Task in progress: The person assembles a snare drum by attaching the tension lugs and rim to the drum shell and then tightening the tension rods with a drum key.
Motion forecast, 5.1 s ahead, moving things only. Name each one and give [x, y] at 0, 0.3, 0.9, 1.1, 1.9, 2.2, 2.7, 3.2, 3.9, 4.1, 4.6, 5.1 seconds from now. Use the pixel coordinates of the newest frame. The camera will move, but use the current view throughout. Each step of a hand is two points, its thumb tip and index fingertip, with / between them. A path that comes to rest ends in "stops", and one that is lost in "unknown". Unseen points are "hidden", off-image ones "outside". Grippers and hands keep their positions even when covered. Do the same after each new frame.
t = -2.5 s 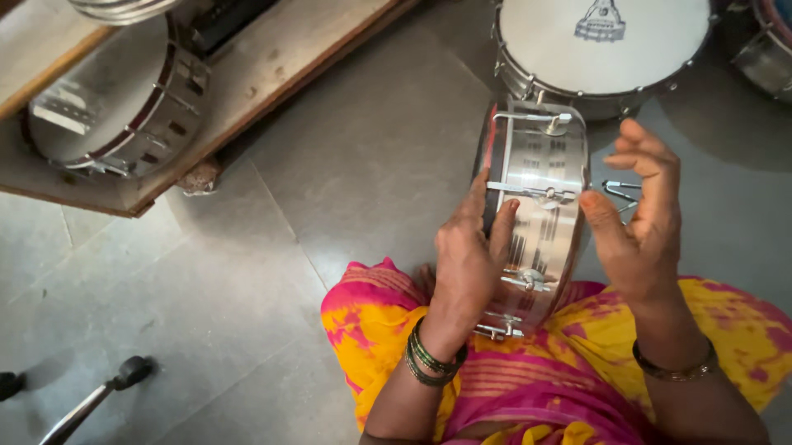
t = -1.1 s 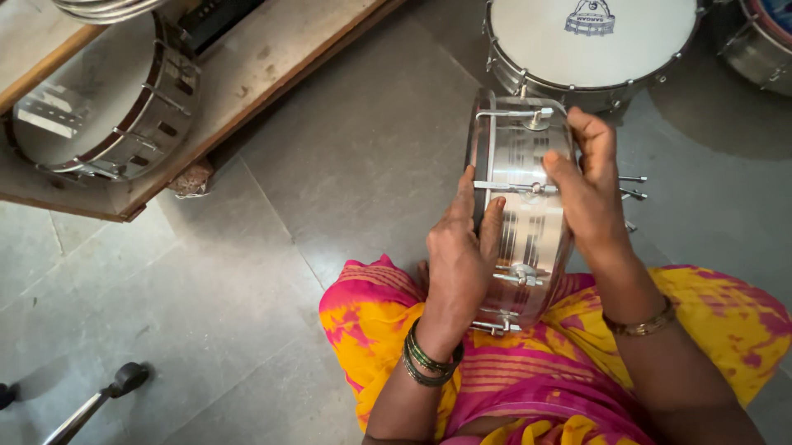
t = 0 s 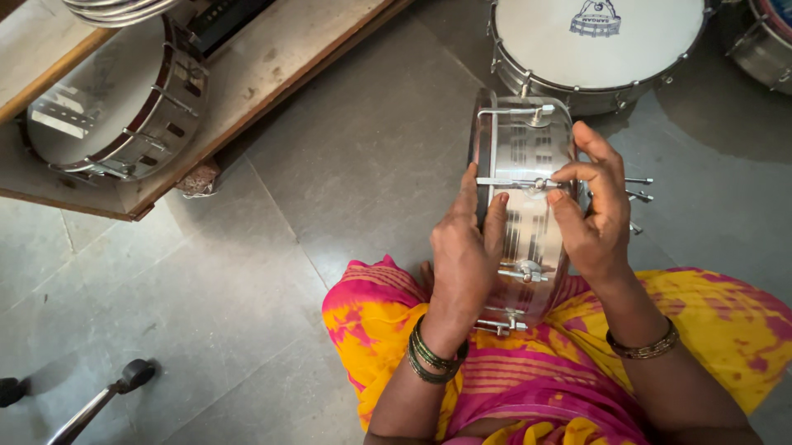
steel drum shell with rim: [525, 216] [524, 216] [523, 215] [524, 213] [521, 212] [521, 211] [521, 210] [521, 212] [522, 215] [528, 219] [540, 199] [529, 215]
chrome hooked tension rod: [520, 183] [519, 185] [518, 183] [519, 183] [516, 179] [516, 179] [515, 178] [516, 179] [513, 187] [526, 193] [533, 241] [511, 323]
left hand: [499, 197]/[469, 161] [502, 198]/[473, 162] [502, 198]/[473, 161] [503, 197]/[473, 158] [502, 195]/[471, 156] [505, 194]/[471, 155] [504, 195]/[470, 156] [505, 194]/[471, 156] [500, 203]/[471, 171] [511, 204]/[486, 173] [512, 229]/[496, 196] [483, 273]/[474, 247]
right hand: [556, 188]/[559, 175] [555, 185]/[557, 175] [550, 188]/[555, 173] [548, 187]/[555, 174] [551, 183]/[555, 171] [550, 186]/[558, 172] [547, 185]/[556, 172] [551, 176]/[554, 172] [555, 180]/[539, 182] [533, 181]/[518, 184] [552, 169]/[533, 170] [576, 155]/[554, 154]

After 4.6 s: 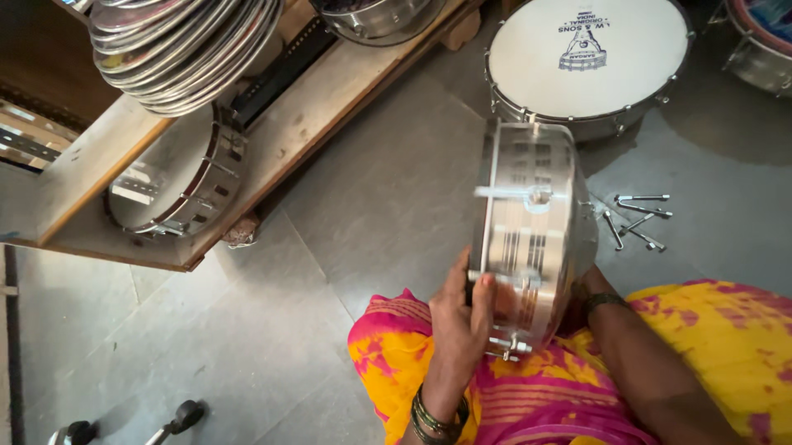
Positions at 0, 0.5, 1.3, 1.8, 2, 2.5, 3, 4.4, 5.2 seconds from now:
steel drum shell with rim: [532, 235] [525, 250] [520, 256] [521, 265] [522, 270] [523, 252] [522, 249] [517, 252] [515, 255]
chrome hooked tension rod: [510, 281] [504, 358] [497, 360] [492, 366] [492, 366] [497, 359] [502, 352] stops
chrome hooked tension rod: [643, 210] [643, 210] [643, 210] [643, 210] [643, 210] [643, 210] [632, 216] [551, 196] hidden
left hand: [488, 270]/[474, 239] [473, 311]/[468, 285] [463, 241]/[451, 222] [481, 256]/[471, 231] [487, 257]/[475, 231] [484, 248]/[470, 225] [479, 234]/[469, 214] [488, 234]/[468, 210] [490, 232]/[469, 206]
right hand: [551, 202]/[534, 204] [572, 188]/[552, 187] [588, 156]/[575, 150] [387, 193]/[342, 113] [419, 231]/[397, 185] [580, 97]/[576, 97] [657, 217]/[660, 215] [581, 183]/[597, 174] [521, 182]/[537, 177]

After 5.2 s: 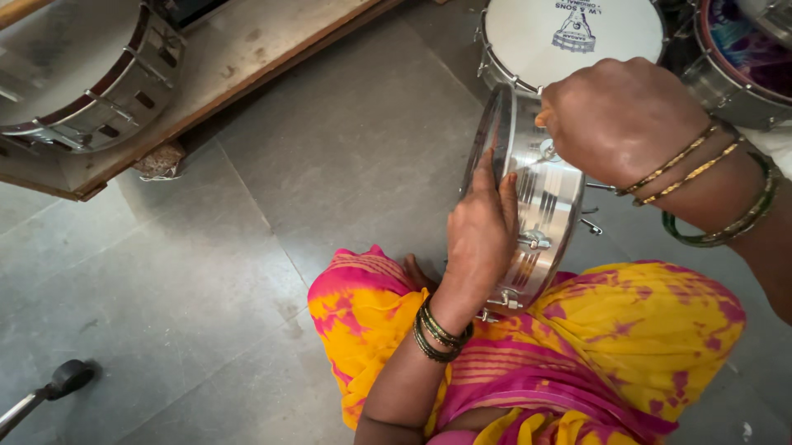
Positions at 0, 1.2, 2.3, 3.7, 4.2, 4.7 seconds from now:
steel drum shell with rim: [530, 204] [535, 206] [546, 205] [529, 206] stops
chrome hooked tension rod: [504, 302] [501, 310] [495, 314] stops
chrome hooked tension rod: hidden [529, 151] [545, 156] [523, 162] [525, 167] [520, 163]
left hand: [509, 177]/[486, 149] [510, 192]/[468, 149] [510, 184]/[483, 136] [495, 187]/[469, 154] stops
right hand: [555, 124]/[568, 122] [559, 166]/[572, 162] [562, 182]/[582, 177] [552, 184]/[562, 170] [551, 179]/[558, 166] [553, 176]/[556, 165]

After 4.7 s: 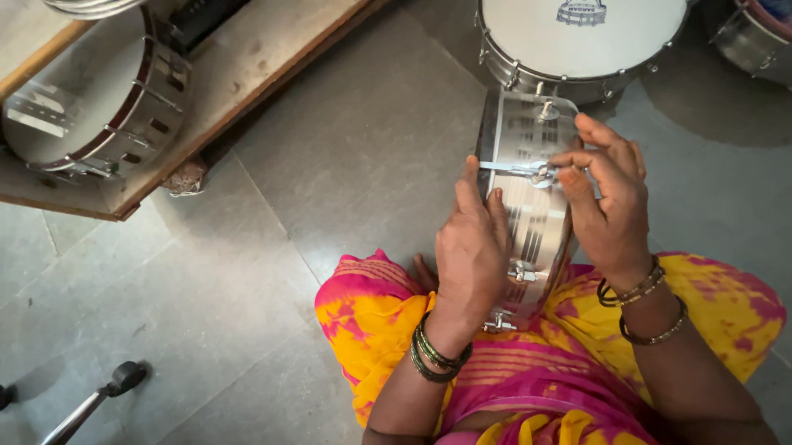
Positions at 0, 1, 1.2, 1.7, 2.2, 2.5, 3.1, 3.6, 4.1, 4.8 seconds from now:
right hand: [558, 176]/[562, 164] [555, 182]/[566, 164] [553, 181]/[563, 166] [606, 185]/[574, 164] [594, 205]/[566, 164] [595, 205]/[564, 168] [592, 211]/[559, 172] [557, 187]/[563, 173] stops

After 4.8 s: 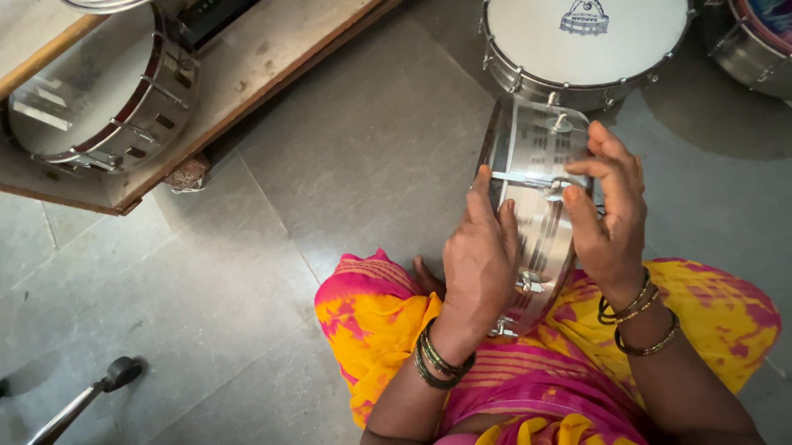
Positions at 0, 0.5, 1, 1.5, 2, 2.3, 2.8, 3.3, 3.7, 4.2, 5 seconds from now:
chrome hooked tension rod: [530, 179] [523, 176] [528, 178] [529, 179] [525, 172] [523, 174] [521, 171] [545, 166] [530, 159] [529, 154] [499, 267]
left hand: [510, 203]/[479, 167] [506, 202]/[475, 167] [508, 204]/[477, 168] [511, 205]/[479, 169] [509, 201]/[478, 164] [509, 201]/[477, 164] [505, 199]/[476, 164] [499, 236]/[480, 200] [494, 227]/[487, 197] [493, 224]/[486, 197] [512, 116]/[482, 99]
right hand: [564, 188]/[570, 173] [560, 187]/[568, 174] [560, 188]/[568, 174] [562, 190]/[566, 178] [560, 180]/[566, 171] [556, 180]/[563, 172] [558, 172]/[561, 168] [570, 233]/[578, 222] [532, 272]/[548, 263] [530, 265]/[546, 252] [564, 268]/[566, 257]

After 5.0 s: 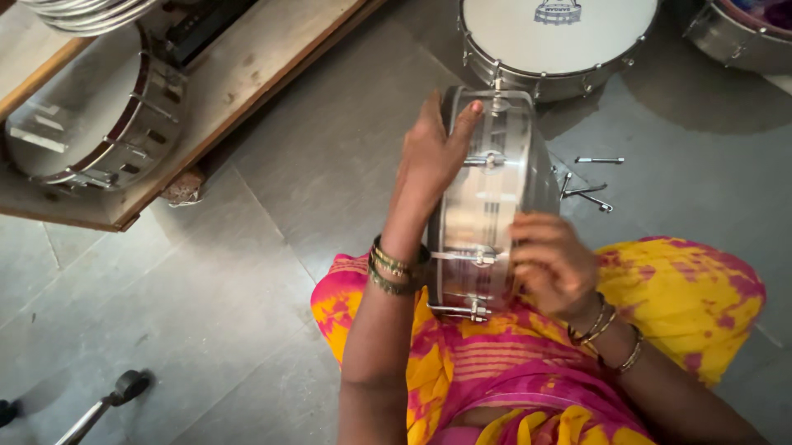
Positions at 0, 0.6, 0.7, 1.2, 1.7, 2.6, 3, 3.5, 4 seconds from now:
chrome hooked tension rod: [468, 256] [453, 248] [452, 255] [463, 317] [472, 304] [469, 311] [465, 308] [464, 308] [460, 312]
chrome hooked tension rod: [600, 161] [600, 161] [600, 161] [600, 161] [600, 161] [572, 170] [561, 159] [510, 178] [516, 172]
left hand: [467, 110]/[441, 96] [447, 108]/[438, 103] [445, 114]/[436, 107] [440, 226]/[419, 189] [444, 219]/[422, 188] [451, 221]/[433, 189] [450, 218]/[429, 184] stops
right hand: [526, 253]/[527, 241] [518, 218]/[503, 231] [516, 216]/[501, 225] [513, 197]/[498, 198] [518, 179]/[508, 177] [590, 159]/[592, 161] [600, 154]/[587, 136] [536, 185]/[522, 160] [547, 164]/[542, 145]

